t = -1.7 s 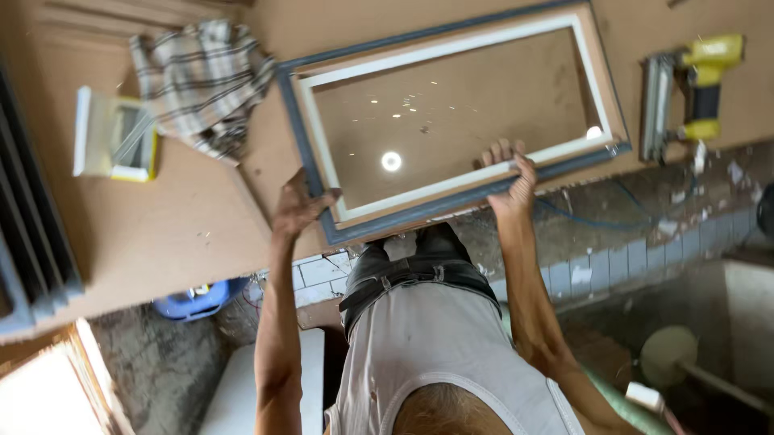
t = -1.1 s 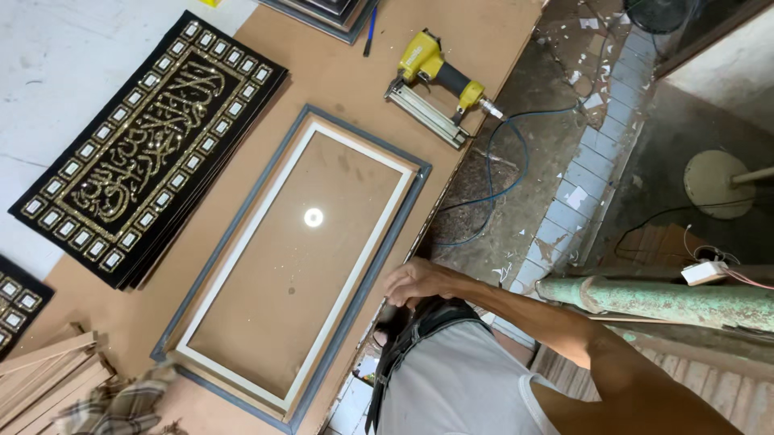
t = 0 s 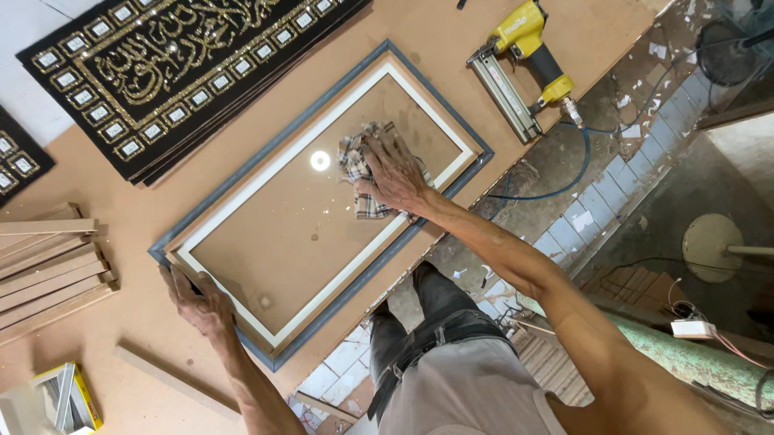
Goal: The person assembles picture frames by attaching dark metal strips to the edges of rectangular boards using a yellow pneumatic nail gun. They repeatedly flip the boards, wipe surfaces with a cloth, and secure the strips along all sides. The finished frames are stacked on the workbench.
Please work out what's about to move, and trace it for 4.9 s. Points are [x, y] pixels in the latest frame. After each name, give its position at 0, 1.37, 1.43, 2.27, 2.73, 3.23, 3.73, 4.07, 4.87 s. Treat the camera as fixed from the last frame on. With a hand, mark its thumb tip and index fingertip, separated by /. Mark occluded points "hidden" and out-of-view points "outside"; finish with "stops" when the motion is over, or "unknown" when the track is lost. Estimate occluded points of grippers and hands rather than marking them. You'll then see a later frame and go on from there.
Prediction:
grey-edged picture frame with glass: [321, 203] [323, 216] [324, 214] [325, 216] [328, 210] [334, 217] [336, 230] [347, 221] [329, 235]
plaid cloth: [381, 172] [394, 197] [398, 191] [395, 190] [375, 181] [262, 292] [279, 276] [290, 265] [316, 249]
left hand: [199, 275]/[173, 260] [186, 294]/[155, 282] [186, 294]/[155, 282] [182, 301]/[151, 291] [188, 292]/[158, 280] [192, 283]/[166, 273] [201, 287]/[173, 277] [195, 289]/[169, 278] [197, 293]/[177, 284]
right hand: [358, 184]/[369, 144] [379, 223]/[405, 204] [386, 209]/[413, 191] [384, 210]/[404, 193] [359, 222]/[365, 176] [259, 325]/[240, 266] unknown

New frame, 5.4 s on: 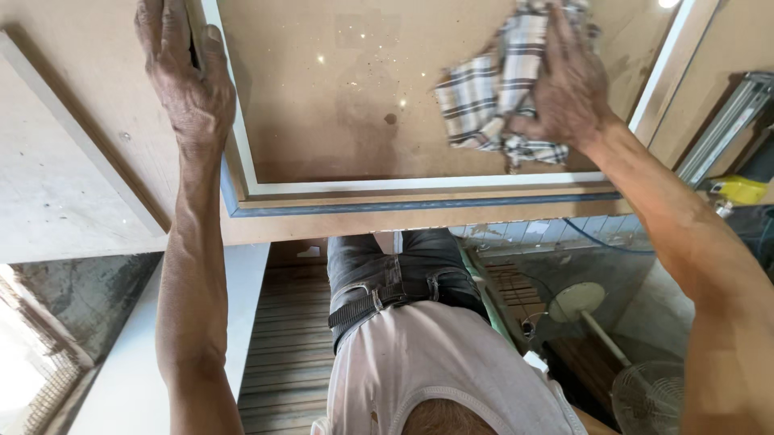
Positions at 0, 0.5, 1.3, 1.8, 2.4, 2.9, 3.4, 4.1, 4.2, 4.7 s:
grey-edged picture frame with glass: [429, 79] [452, 77] [417, 69] [434, 101] [434, 101] [434, 101] [434, 101] [423, 92] [432, 91] [442, 87]
plaid cloth: [514, 91] [267, 121] outside outside stops
black and gold calligraphy board with brown back: hidden hidden outside outside outside outside [447, 31] [438, 92] [443, 92] [446, 89]
left hand: [205, 32]/outside [190, 25]/outside outside outside outside [218, 16]/outside [229, 54]/[189, 18] outside outside outside
right hand: [493, 114]/[525, 29] [246, 157]/[232, 66] outside outside outside [680, 41]/outside [615, 107]/[655, 57] [575, 178]/[615, 138] stops

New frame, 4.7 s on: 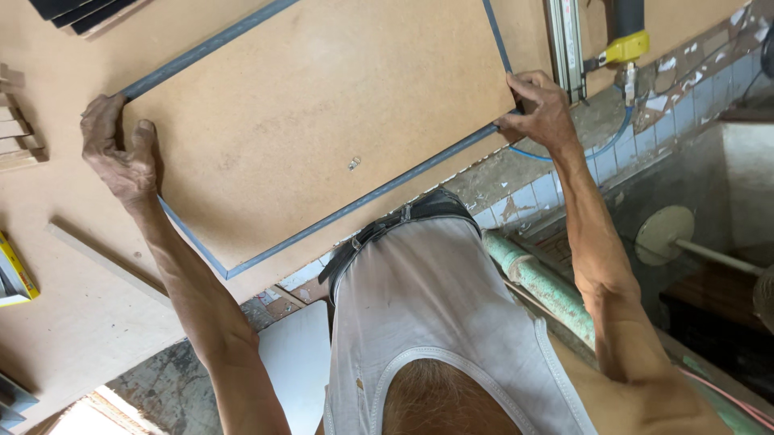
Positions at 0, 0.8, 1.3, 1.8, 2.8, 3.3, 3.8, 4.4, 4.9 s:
yellow pneumatic nail gun: [601, 36] [601, 36] [601, 36] [601, 11] [589, 109] [575, 133] [584, 94] [563, 56] outside
left hand: [146, 123]/[123, 99] [396, 167]/[393, 126] [442, 118]/[411, 58] outside unknown
right hand: [499, 123]/[509, 74] [325, 63]/outside [393, 28]/outside [598, 27]/[623, 1] [609, 133]/[600, 105] [605, 151]/[589, 112] [607, 123]/[604, 87] [593, 88]/[586, 40] [566, 52]/[552, 22]

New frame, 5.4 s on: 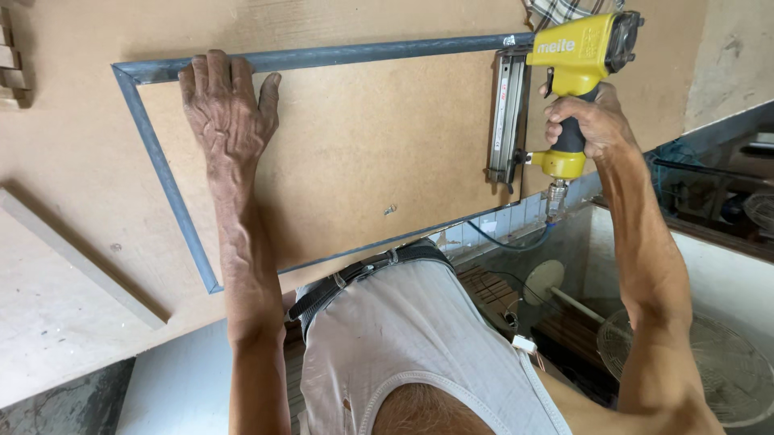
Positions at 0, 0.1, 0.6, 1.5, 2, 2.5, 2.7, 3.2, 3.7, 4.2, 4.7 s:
grey-edged picture frame with glass: [339, 151] [338, 151] [329, 153] [331, 153] [323, 149] [333, 145] [336, 151] stops
yellow pneumatic nail gun: [566, 91] [568, 97] [499, 95] [479, 95] [341, 80] [328, 71] [312, 82] [234, 116] [264, 160] [272, 202] [359, 225]
left hand: [274, 82]/[244, 76] [277, 83]/[247, 80] [292, 80]/[262, 77] [297, 91]/[264, 70] [285, 126]/[220, 56] [291, 121]/[228, 47] [264, 132]/[167, 82] [259, 172]/[203, 146] [266, 218]/[219, 194] [261, 232]/[223, 218] [270, 250]/[243, 228]
right hand: [554, 112]/[548, 92] [555, 115]/[550, 95] [489, 130]/[482, 106] [466, 129]/[461, 105] [354, 122]/[338, 93] [340, 116]/[326, 86] [332, 134]/[311, 101] [272, 162]/[252, 127] [298, 200]/[272, 166] [307, 234]/[285, 203] [384, 256]/[373, 242]

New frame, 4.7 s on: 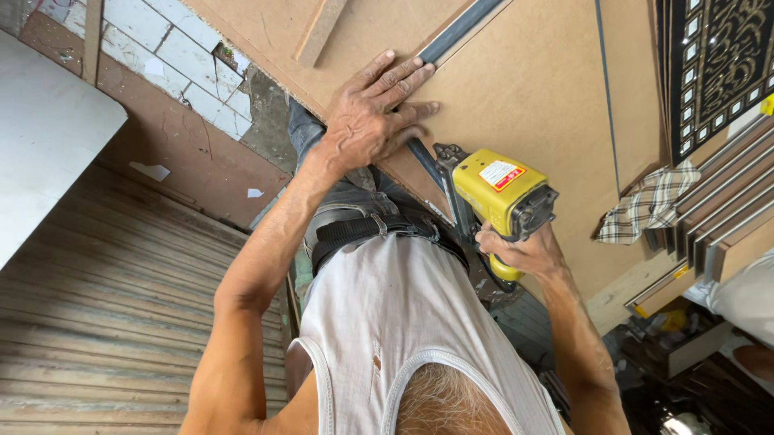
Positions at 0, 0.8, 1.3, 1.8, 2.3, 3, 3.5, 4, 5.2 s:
grey-edged picture frame with glass: [526, 133] [526, 133] [526, 133] [526, 133] [526, 133] [526, 133] [525, 138] [572, 270] [732, 266]
black and gold calligraphy board with brown back: [526, 133] [526, 133] [526, 133] [526, 133] [526, 133] [526, 133] [530, 140] [585, 272] [739, 270]
yellow pneumatic nail gun: [498, 199] [478, 219] [493, 259] [491, 269] [509, 311] [543, 294] [570, 259] stops
left hand: [418, 139]/[438, 105] [399, 121]/[425, 107] [426, 171]/[451, 161] [437, 186]/[463, 177] [461, 226]/[487, 223] [466, 227]/[490, 220] [463, 27]/outside [405, 140]/[401, 85] outside
right hand: [481, 234]/[486, 217] [457, 248]/[462, 240] [468, 279]/[471, 273] [470, 290]/[473, 282] [483, 322]/[492, 306] [530, 301]/[531, 284] [541, 211]/[547, 205] [558, 332]/[578, 325] [657, 272]/[649, 273]

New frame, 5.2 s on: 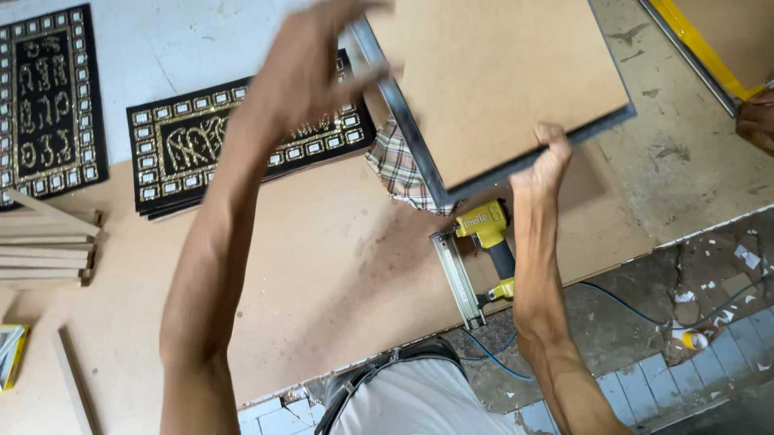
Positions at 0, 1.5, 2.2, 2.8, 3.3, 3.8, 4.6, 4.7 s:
plaid cloth: [405, 172] [405, 172] [405, 172] [405, 172] [405, 172] [404, 170] [322, 295] [330, 295]
grey-edged picture frame with glass: hidden outside outside [264, 315] [255, 301] stops
left hand: [401, 100]/[396, 34] outside outside [157, 407]/[161, 388] [148, 369]/[127, 369] [143, 225]/[126, 210] [139, 303]/[133, 290] [140, 305]/[134, 292]
right hand: [547, 134]/[551, 141] [313, 150]/[322, 140] unknown

